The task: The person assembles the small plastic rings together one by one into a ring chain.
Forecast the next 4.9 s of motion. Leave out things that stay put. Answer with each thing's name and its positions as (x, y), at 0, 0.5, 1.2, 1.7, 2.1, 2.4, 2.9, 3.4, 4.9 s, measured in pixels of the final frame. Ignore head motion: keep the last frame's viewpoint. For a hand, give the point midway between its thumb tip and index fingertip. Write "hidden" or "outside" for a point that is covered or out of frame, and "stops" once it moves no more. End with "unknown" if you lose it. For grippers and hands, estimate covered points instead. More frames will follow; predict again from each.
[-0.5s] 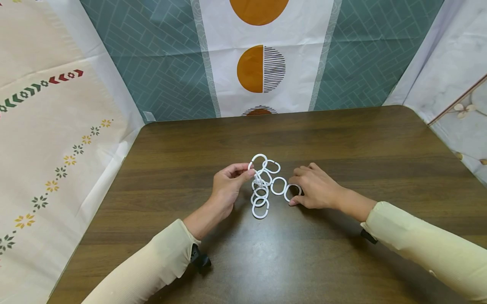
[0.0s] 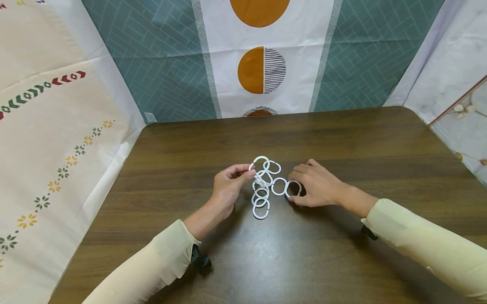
white plastic ring: (294, 189) (289, 162) (269, 153) (256, 164) (262, 165) (261, 167) (259, 168) (254, 163) (251, 163)
right hand: (288, 190) (285, 163) (264, 155) (253, 167) (259, 167) (258, 168) (253, 169) (271, 150) (273, 166)

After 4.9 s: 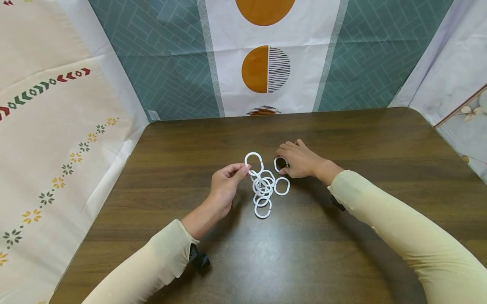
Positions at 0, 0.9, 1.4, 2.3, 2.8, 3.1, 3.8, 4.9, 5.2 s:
white plastic ring: (282, 165) (285, 150) (276, 147) (268, 150) (268, 151) (264, 154) (260, 157) (252, 156) (252, 157)
right hand: (275, 165) (281, 150) (273, 147) (265, 149) (265, 148) (262, 152) (256, 158) (275, 163) (276, 170)

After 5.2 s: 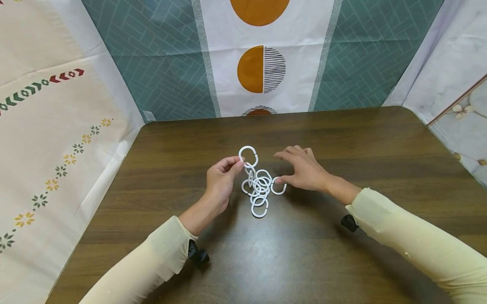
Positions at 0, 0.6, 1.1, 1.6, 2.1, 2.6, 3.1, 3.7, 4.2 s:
white plastic ring: (248, 156) (249, 157) (250, 158) (252, 159) (254, 161) (259, 165) (264, 166) hidden hidden
white plastic ring: (279, 186) (278, 185) (278, 186) (279, 172) (275, 162) (268, 167) (268, 167) (253, 168) (245, 161)
left hand: (241, 162) (242, 162) (243, 163) (245, 163) (246, 165) (249, 167) (254, 169) (245, 167) (238, 163)
right hand: (273, 170) (274, 185) (274, 186) (274, 173) (269, 163) (263, 169) (261, 169) (259, 170) (269, 164)

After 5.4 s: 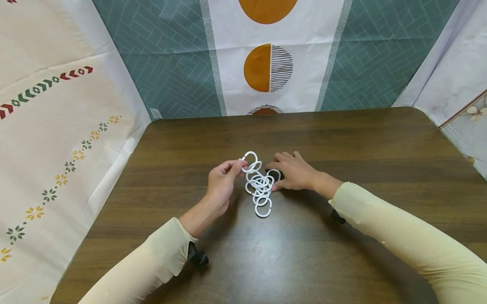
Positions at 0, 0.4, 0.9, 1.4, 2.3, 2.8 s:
white plastic ring: (273, 177) (276, 176) (277, 179) (280, 161) (266, 164) (269, 168)
left hand: (242, 163) (241, 162) (243, 162) (247, 163) (253, 168) (252, 166)
right hand: (266, 180) (267, 179) (271, 179) (271, 162) (258, 166) (261, 171)

